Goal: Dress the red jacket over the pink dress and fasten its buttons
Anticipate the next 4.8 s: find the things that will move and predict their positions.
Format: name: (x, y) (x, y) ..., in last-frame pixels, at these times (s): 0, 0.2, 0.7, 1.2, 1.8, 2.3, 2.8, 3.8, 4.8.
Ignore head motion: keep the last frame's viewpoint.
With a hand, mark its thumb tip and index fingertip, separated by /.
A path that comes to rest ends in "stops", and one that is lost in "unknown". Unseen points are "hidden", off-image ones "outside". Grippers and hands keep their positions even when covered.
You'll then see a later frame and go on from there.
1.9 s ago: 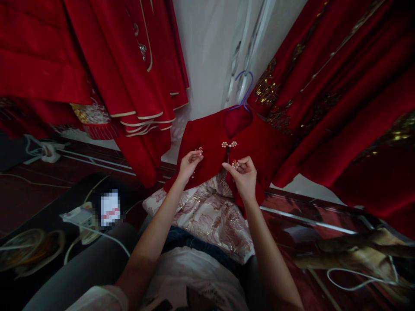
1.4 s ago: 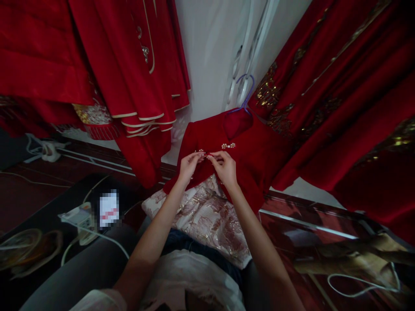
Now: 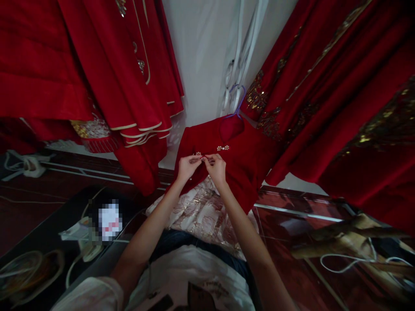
red jacket with flower buttons: (220, 151) (221, 154) (220, 159) stops
left hand: (202, 160)/(202, 157) (202, 161)/(201, 159) (191, 169)/(193, 168) (193, 184)/(195, 177) (191, 182)/(195, 179) (192, 179)/(192, 177) (195, 180)/(195, 177) (194, 182)/(196, 177) (195, 181)/(194, 181)
right hand: (206, 158)/(205, 157) (205, 160)/(205, 159) (221, 177)/(216, 175) (218, 188)/(221, 180) (218, 187)/(219, 181) (203, 186)/(205, 180) (197, 178)/(198, 177) (218, 172)/(218, 171) (214, 176)/(214, 175)

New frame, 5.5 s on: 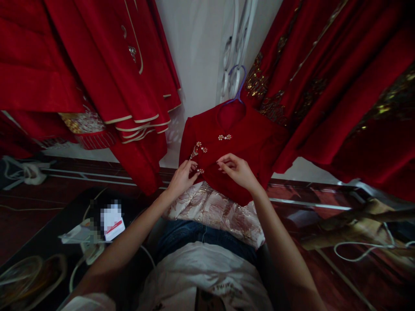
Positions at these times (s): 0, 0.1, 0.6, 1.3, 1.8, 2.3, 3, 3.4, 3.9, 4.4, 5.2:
red jacket with flower buttons: (224, 148) (224, 148) (225, 148) (227, 148) (226, 148) (229, 148) (230, 148) (230, 146) (232, 153) (236, 124) (237, 125)
pink brocade dress: (210, 209) (210, 209) (210, 209) (210, 209) (210, 209) (210, 209) (210, 209) (210, 209) (210, 209) (210, 209) (225, 185)
left hand: (198, 173)/(199, 168) (198, 174)/(199, 169) (199, 173)/(198, 172) (203, 153)/(205, 149) (205, 148)/(205, 148) (228, 139)/(227, 134) (227, 141)/(227, 139) (228, 134)/(227, 136) (210, 142)/(208, 144) (215, 143)/(209, 132) (202, 129)/(200, 134)
right hand: (220, 163)/(219, 163) (220, 164)/(219, 163) (221, 164)/(220, 163) (225, 163)/(224, 162) (227, 163)/(226, 162) (229, 163)/(227, 162) (230, 164)/(228, 163) (229, 164)/(227, 162) (221, 127)/(242, 122) (256, 126)/(271, 119) (280, 118)/(282, 124)

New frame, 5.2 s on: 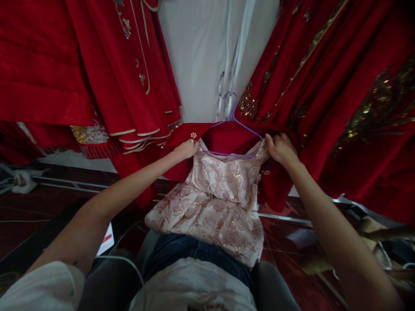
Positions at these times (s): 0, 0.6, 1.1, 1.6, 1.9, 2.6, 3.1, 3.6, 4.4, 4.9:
red jacket with flower buttons: (230, 141) (182, 176) (182, 176) (182, 176) (182, 176) (182, 176) (182, 176) (182, 176) (182, 176) (175, 185)
pink brocade dress: (217, 197) (217, 200) (215, 201) (217, 202) (217, 208) (217, 205) (217, 207) (213, 201) (214, 199) (214, 198)
left hand: (199, 144)/(197, 148) (193, 134)/(193, 138) (183, 152)/(180, 158) (226, 160)/(223, 162) (226, 173)/(224, 174) (225, 172)/(223, 174) (233, 175)/(231, 176) (174, 145)/(172, 154) (197, 120)/(197, 128) (187, 176)/(188, 171)
right hand: (267, 137)/(270, 141) (268, 146)/(267, 144) (278, 159)/(278, 159) (259, 156)/(258, 156) (282, 162)/(278, 160) (283, 148)/(283, 145) (261, 138)/(263, 138) (265, 137)/(269, 141) (262, 139)/(266, 143) (260, 140)/(264, 144)

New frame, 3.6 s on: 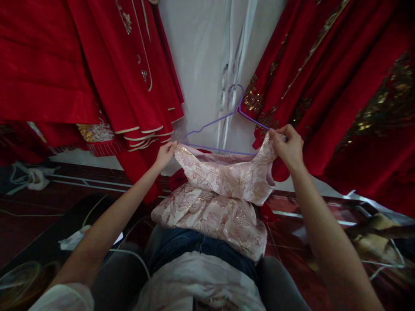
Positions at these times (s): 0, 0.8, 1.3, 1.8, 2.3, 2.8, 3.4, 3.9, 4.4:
red jacket with flower buttons: (178, 180) (178, 180) (180, 181) (173, 163) (185, 157) (198, 162) (203, 157) (205, 157) (211, 155)
pink brocade dress: (218, 197) (218, 195) (218, 193) (221, 194) (222, 197) (214, 212) stops
left hand: (177, 142)/(175, 151) (201, 116)/(200, 125) (191, 173)/(192, 168) (190, 115)/(190, 121) (206, 113)/(201, 121) (211, 127)/(211, 132) (218, 130)/(214, 134) (217, 135)/(216, 134) (217, 136)/(215, 135)
right hand: (271, 132)/(275, 136) (267, 134)/(271, 139) (265, 135)/(270, 139) (267, 133)/(271, 138) (268, 131)/(271, 135) (254, 135)/(257, 142) (232, 127)/(233, 124) (274, 132)/(274, 121) (315, 137)/(312, 132)

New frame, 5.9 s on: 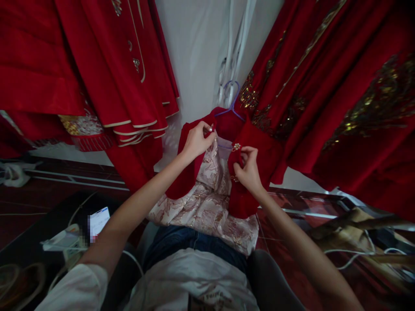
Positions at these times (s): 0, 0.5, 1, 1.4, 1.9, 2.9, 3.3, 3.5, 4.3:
red jacket with flower buttons: (237, 155) (229, 163) (230, 162) (229, 163) (228, 164) (228, 161) (227, 162) (223, 157) (222, 157)
left hand: (213, 137)/(213, 134) (225, 153)/(226, 149) (217, 148)/(214, 148) (222, 149)/(221, 144) (219, 149)/(218, 146) (224, 148)/(225, 146) (224, 153)/(226, 148) (219, 158)/(219, 154) (213, 164)/(216, 160)
right hand: (237, 164)/(240, 149) (235, 147)/(237, 147) (229, 149)/(235, 143) (227, 150)/(230, 144) (224, 149)/(226, 143) (227, 146)/(228, 140) (227, 154)/(232, 139) (221, 173)/(227, 151) (220, 167)/(218, 159)

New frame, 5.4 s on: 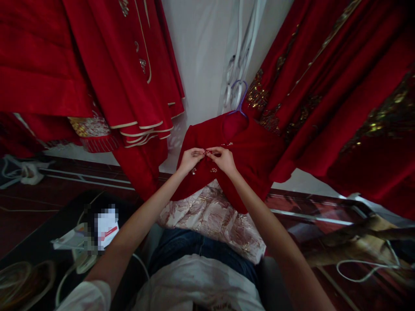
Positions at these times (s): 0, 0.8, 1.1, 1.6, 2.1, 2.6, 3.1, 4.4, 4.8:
left hand: (204, 156)/(204, 152) (205, 157)/(207, 154) (193, 176)/(193, 168) (196, 178)/(197, 175) (197, 179)/(198, 177) (204, 183)/(203, 180) (206, 183)/(204, 178) (204, 185)/(206, 182) (204, 185)/(205, 183)
right hand: (209, 154)/(207, 150) (211, 157)/(210, 150) (225, 176)/(224, 171) (216, 182)/(215, 175) (218, 182)/(220, 177) (208, 184)/(208, 179) (211, 180)/(207, 178) (212, 183)/(213, 179) (209, 187)/(212, 183)

